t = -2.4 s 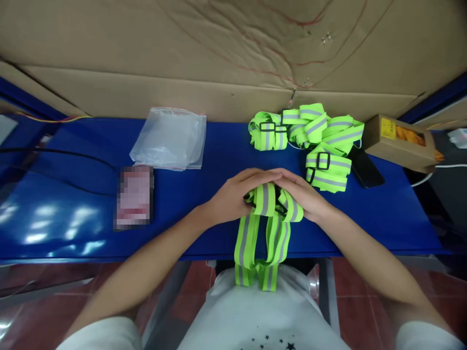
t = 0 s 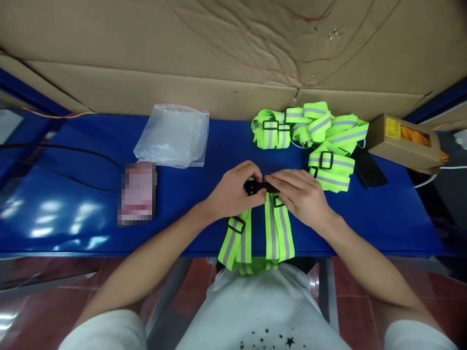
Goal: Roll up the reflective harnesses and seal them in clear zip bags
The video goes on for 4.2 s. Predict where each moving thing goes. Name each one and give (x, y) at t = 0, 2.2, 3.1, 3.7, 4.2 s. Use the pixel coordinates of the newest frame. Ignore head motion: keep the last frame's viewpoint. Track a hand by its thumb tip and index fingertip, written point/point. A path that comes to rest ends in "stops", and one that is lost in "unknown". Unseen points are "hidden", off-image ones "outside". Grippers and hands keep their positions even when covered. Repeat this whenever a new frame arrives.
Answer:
neon green reflective harness: (259, 222) hidden (301, 230) (309, 239) (309, 239)

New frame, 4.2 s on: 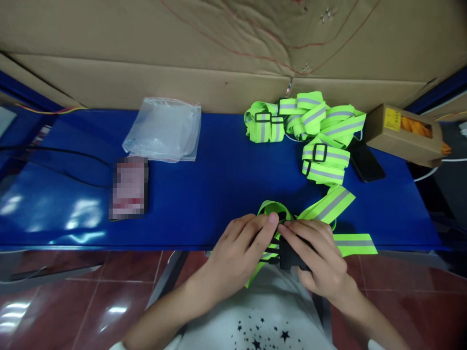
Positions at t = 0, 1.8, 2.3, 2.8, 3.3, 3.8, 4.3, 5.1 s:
neon green reflective harness: (296, 233) hidden (286, 265) (316, 274) (275, 189) (264, 193) (270, 198) (271, 194)
left hand: (253, 241)/(277, 217) outside/(283, 259) (257, 325)/(282, 251) (295, 278)/(311, 229) (293, 184)/(289, 169) (277, 174)/(275, 166) (272, 167)/(292, 177) (264, 157)/(295, 171)

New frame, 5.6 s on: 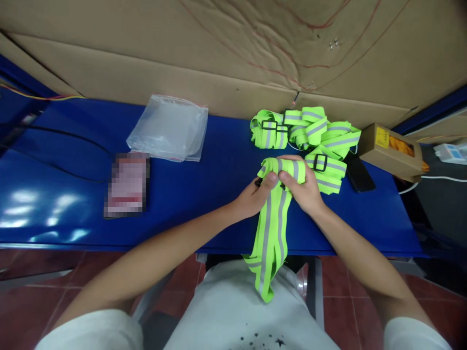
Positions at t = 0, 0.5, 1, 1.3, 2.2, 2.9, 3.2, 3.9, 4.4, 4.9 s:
neon green reflective harness: (276, 199) (281, 200) (276, 198) (276, 201) (274, 197) (276, 194) (276, 191) (284, 183) (284, 183) (302, 177)
left hand: (283, 173)/(289, 178) (270, 158)/(303, 188) (286, 182)/(286, 164) (284, 191)/(281, 158) (294, 194)/(294, 185) (289, 192)/(287, 182) (292, 204)/(291, 189) (290, 182)/(288, 175) (294, 195)/(294, 184) (281, 203)/(296, 175)
right hand: (279, 172)/(279, 162) (286, 183)/(290, 166) (286, 182)/(280, 153) (280, 187)/(278, 164) (285, 180)/(277, 161) (284, 186)/(282, 166) (285, 193)/(278, 173) (292, 175)/(295, 158) (287, 177)/(289, 161) (299, 180)/(314, 156)

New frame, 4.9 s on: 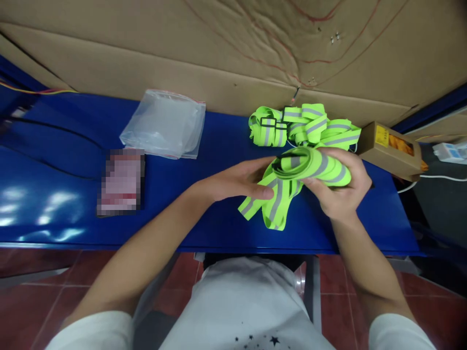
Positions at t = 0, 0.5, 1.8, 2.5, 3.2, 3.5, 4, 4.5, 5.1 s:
neon green reflective harness: (301, 175) (285, 192) (281, 185) (283, 181) (282, 192) (281, 190) (292, 176) (269, 181) (259, 174)
left hand: (278, 202)/(294, 173) (298, 203)/(297, 195) unknown
right hand: (297, 178)/(313, 153) (290, 189)/(298, 168) (292, 187)/(280, 182) (289, 178)/(290, 140) (278, 206)/(273, 156) (271, 210)/(269, 162) (280, 184)/(288, 150) (271, 189)/(273, 147) (264, 201)/(254, 168)

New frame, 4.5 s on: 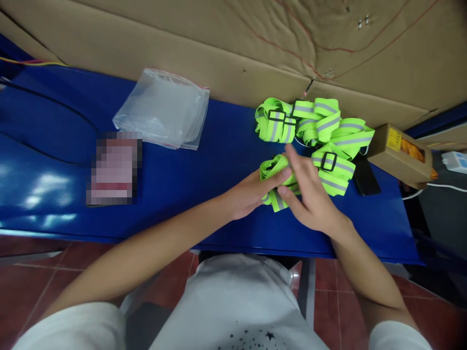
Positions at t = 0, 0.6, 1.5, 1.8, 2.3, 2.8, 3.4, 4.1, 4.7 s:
neon green reflective harness: (276, 181) (266, 173) (284, 186) (286, 176) (306, 157) (300, 162) (293, 168) (276, 189) (280, 189)
clear zip bag: (164, 109) (164, 109) (164, 109) (164, 109) (214, 164) (243, 183) (248, 194) (226, 212) (230, 215)
left hand: (297, 170)/(297, 166) (274, 150)/(276, 151) (295, 204)/(296, 152) (266, 148)/(264, 110) (229, 173)/(223, 137) (264, 191)/(269, 146) (274, 192)/(283, 141) (267, 215)/(273, 170) (280, 217)/(282, 162)
right hand: (278, 189)/(284, 145) (269, 202)/(262, 166) (285, 200)/(273, 163) (288, 181)/(288, 156) (313, 153)/(312, 143) (302, 157)/(303, 145) (292, 168)/(295, 148) (274, 203)/(273, 178) (271, 199)/(271, 177)

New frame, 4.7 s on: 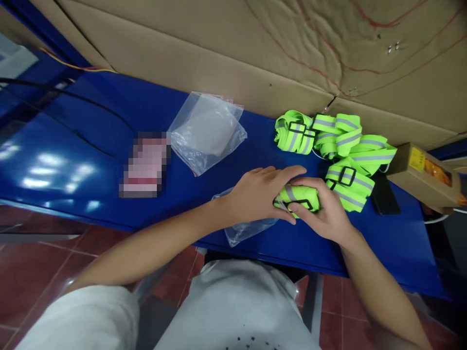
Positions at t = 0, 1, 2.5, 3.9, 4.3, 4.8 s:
neon green reflective harness: (298, 198) (293, 201) (257, 226) (264, 209) (265, 203) (260, 204)
clear zip bag: (248, 219) (259, 217) (258, 216) (275, 201) (275, 198) (270, 199)
left hand: (295, 226)/(301, 172) (297, 223)/(307, 170) (305, 208)/(305, 184) (283, 163)/(285, 171) (268, 144)/(273, 162) (267, 146)/(272, 160)
right hand: (288, 208)/(290, 186) (290, 202)/(286, 190) (284, 238)/(278, 189) (300, 190)/(299, 191) (308, 182)/(303, 185) (302, 182)/(303, 187)

